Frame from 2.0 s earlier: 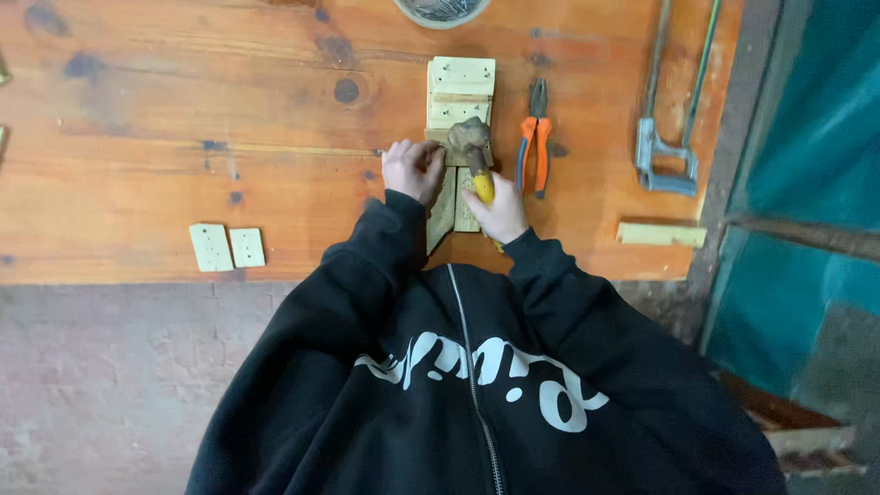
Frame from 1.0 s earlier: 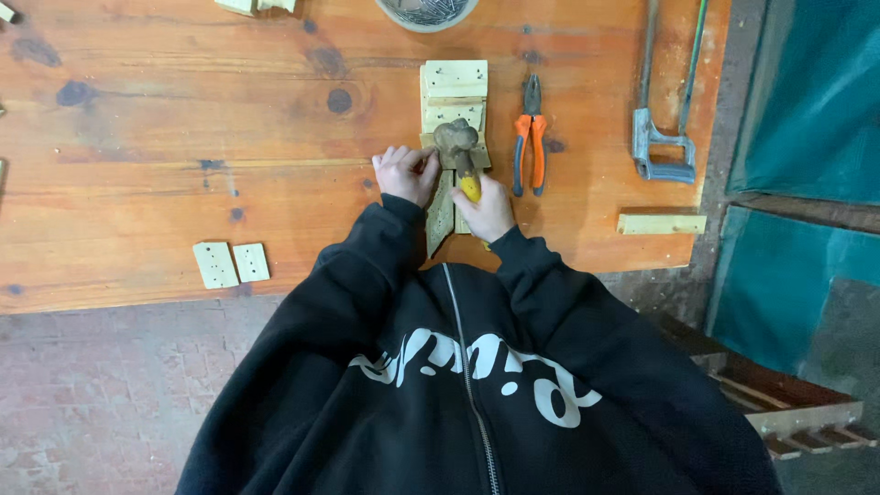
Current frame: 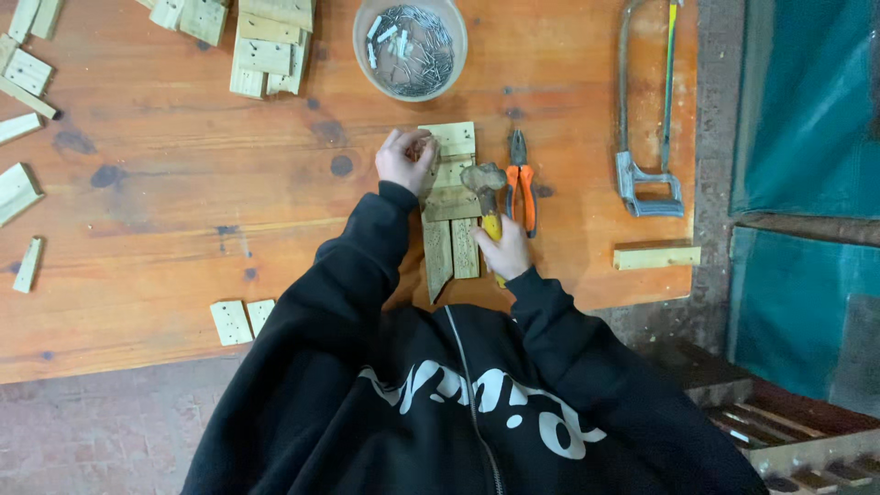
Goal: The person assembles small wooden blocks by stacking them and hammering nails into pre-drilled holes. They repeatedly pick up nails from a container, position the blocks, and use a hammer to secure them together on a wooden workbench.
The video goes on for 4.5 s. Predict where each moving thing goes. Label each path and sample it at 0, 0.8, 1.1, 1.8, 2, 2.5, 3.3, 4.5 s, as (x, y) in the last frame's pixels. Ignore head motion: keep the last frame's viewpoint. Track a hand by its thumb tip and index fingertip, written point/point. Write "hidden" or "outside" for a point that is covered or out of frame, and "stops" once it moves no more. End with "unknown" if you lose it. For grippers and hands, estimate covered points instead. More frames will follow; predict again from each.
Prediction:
hammer with yellow handle: (490, 213) (485, 197) (460, 159) (460, 161) (472, 172) (470, 204) (463, 231) (493, 233)
left hand: (431, 143)/(428, 135) (435, 138)/(433, 136) (433, 139)/(432, 135) (432, 137)/(431, 134) (426, 139)/(421, 136) (432, 177)/(429, 174) (428, 208)/(426, 208) (470, 202)/(468, 206)
right hand: (478, 229)/(486, 237) (476, 209)/(480, 215) (447, 174)/(460, 177) (447, 174)/(459, 178) (457, 185)/(463, 192) (456, 221)/(462, 227) (458, 246)/(466, 251) (488, 247)/(495, 251)

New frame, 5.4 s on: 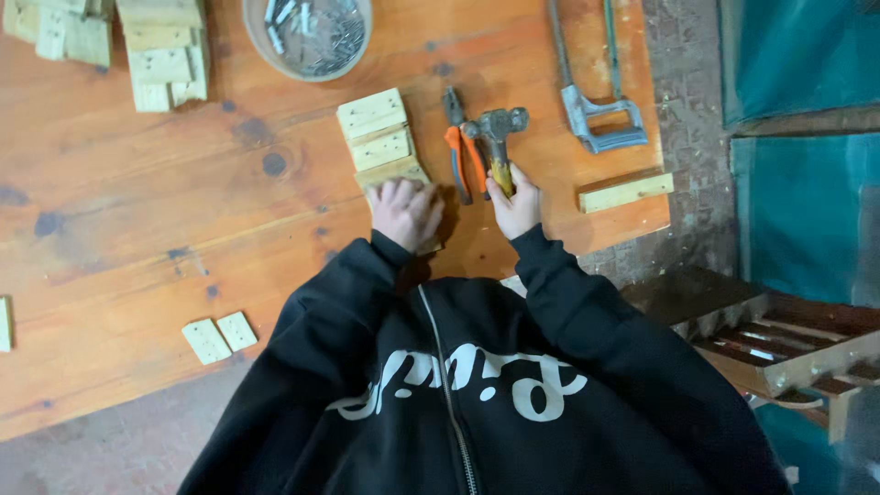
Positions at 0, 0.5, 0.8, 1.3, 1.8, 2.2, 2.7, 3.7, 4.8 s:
hammer with yellow handle: (500, 162) (506, 134) stops
rectangular wooden block with drilled holes: (206, 341) (206, 341) (206, 341) (206, 341) (206, 341) (206, 341) (206, 341) (191, 348) (395, 225)
left hand: (440, 202)/(434, 188) (493, 207)/(496, 183) (492, 202)/(493, 182) (490, 193)/(486, 184) (434, 207)/(429, 205) (345, 269)/(337, 267) (238, 387)/(216, 388) (201, 395)/(184, 397) (379, 253)/(372, 239)
right hand: (487, 179)/(501, 162) (499, 143)/(520, 120) (494, 148)/(515, 124) (498, 156)/(514, 125) (475, 201)/(472, 189) (392, 254)/(384, 251) (258, 344)/(249, 345) (196, 342)/(173, 343) (423, 238)/(418, 220)

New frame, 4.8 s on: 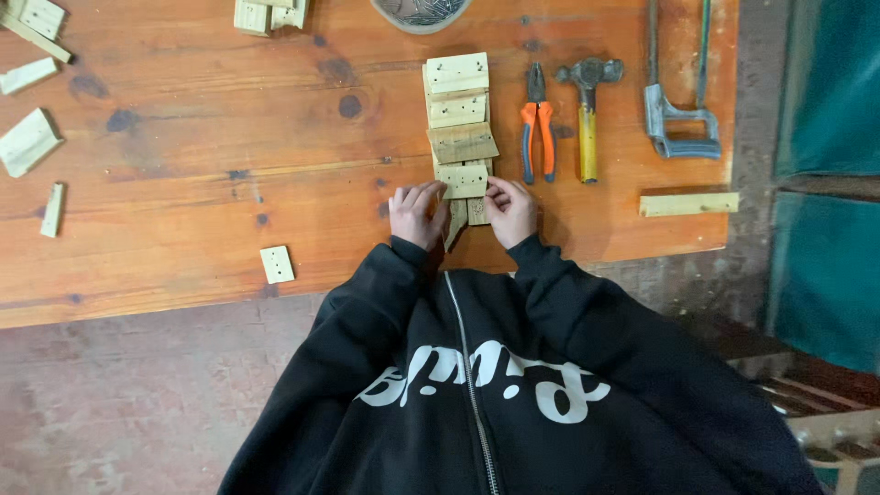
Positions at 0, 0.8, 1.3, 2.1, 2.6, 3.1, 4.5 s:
left hand: (445, 203)/(443, 185) (453, 188)/(445, 168) (451, 185)/(442, 162) (453, 186)/(439, 167) (452, 190)/(439, 167) (421, 118)/(413, 97) (432, 54)/(401, 11)
right hand: (488, 199)/(488, 179) (494, 190)/(494, 171) (487, 186)/(492, 167) (485, 188)/(495, 165) (482, 185)/(492, 165) (494, 98)/(499, 99) outside

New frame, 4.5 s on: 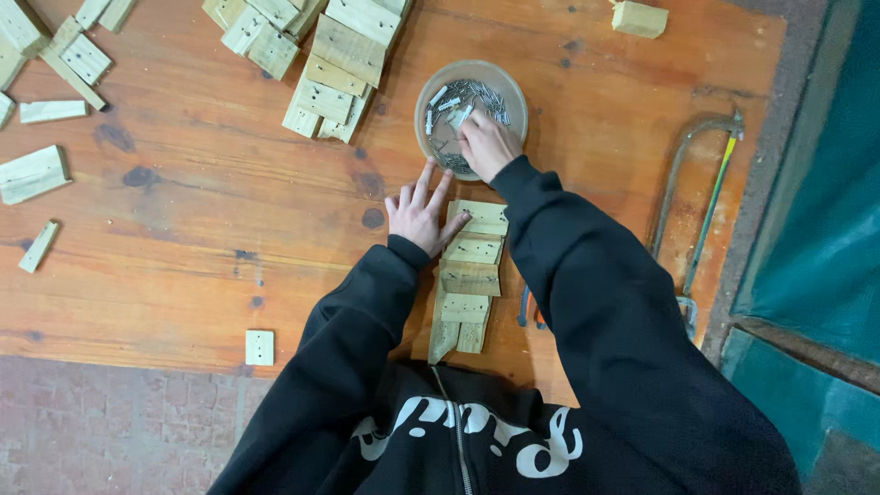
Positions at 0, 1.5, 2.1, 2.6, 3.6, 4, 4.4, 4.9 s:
small steel nail: hidden (493, 312) (483, 314) stops
left hand: (468, 213)/(450, 170) (487, 358)/(486, 342) (484, 359)/(486, 338) (446, 333)/(446, 311) (458, 345)/(436, 299) (460, 343)/(437, 302) (459, 344)/(437, 302) (454, 347)/(445, 318)
right hand: (463, 140)/(462, 140) (501, 322)/(502, 320) (488, 321)/(487, 322) (486, 323)/(483, 323) (478, 325)/(474, 328) (482, 324)/(479, 325) (484, 325)/(480, 324) (514, 337)/(513, 336)

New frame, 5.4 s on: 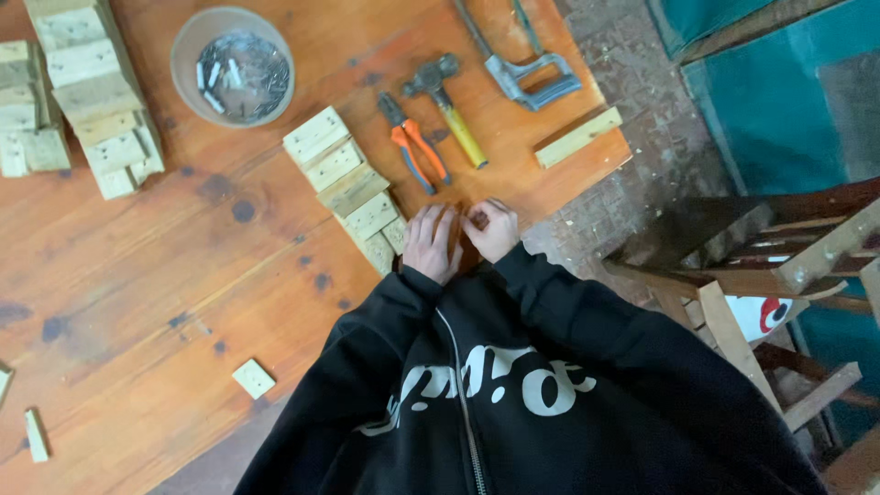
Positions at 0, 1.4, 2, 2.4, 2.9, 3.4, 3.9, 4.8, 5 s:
hammer with yellow handle: (452, 117) (478, 126) (445, 187) (430, 212) (424, 215) (426, 214) (423, 214) (441, 219) (440, 219)
left hand: (458, 237)/(454, 208) (495, 182)/(465, 147) (376, 219)/(369, 221) stops
right hand: (459, 216)/(469, 214) (468, 144)/(479, 152) (438, 210)/(453, 213) (426, 233)/(444, 231) (423, 229)/(437, 227) (426, 227)/(439, 225) (424, 226)/(434, 222) (441, 231)/(450, 219) (440, 232)/(448, 222)

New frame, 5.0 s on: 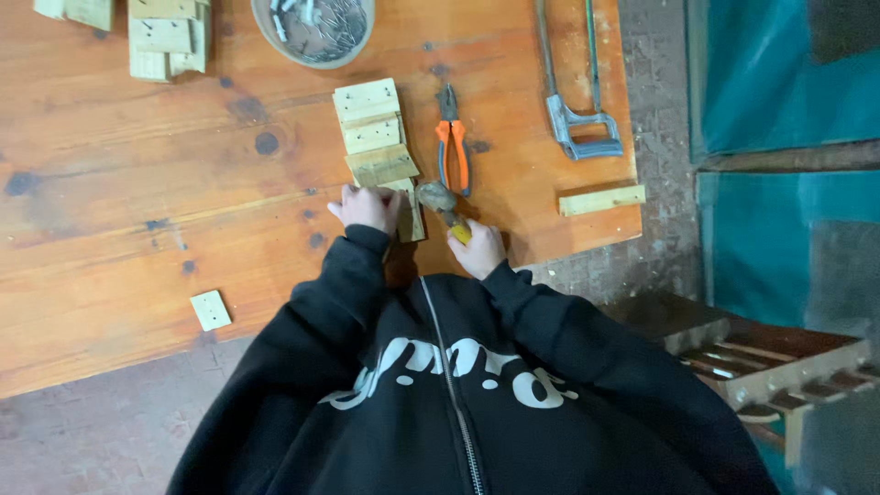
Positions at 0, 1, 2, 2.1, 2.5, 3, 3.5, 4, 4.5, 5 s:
hammer with yellow handle: (454, 224) (495, 152) (491, 136) (492, 123) stops
small steel nail: hidden hidden hidden hidden hidden hidden hidden (322, 54) (341, 114) (361, 179)
left hand: (399, 197)/(394, 200) (483, 209)/(476, 188) (436, 178)/(432, 170) (411, 170)/(407, 165) (315, 106)/(305, 90) (310, 82)/(297, 54) (310, 82)/(296, 54) (318, 66)/(302, 45) (333, 119)/(335, 119) (356, 185)/(359, 182)
right hand: (450, 236)/(461, 229) (490, 167)/(511, 147) (484, 146)/(496, 125) (466, 146)/(469, 126) (395, 107)/(393, 99) (333, 39)/(328, 38) (323, 41)/(322, 42) (318, 43)/(317, 39) (346, 108)/(346, 103) (364, 181)/(364, 171)

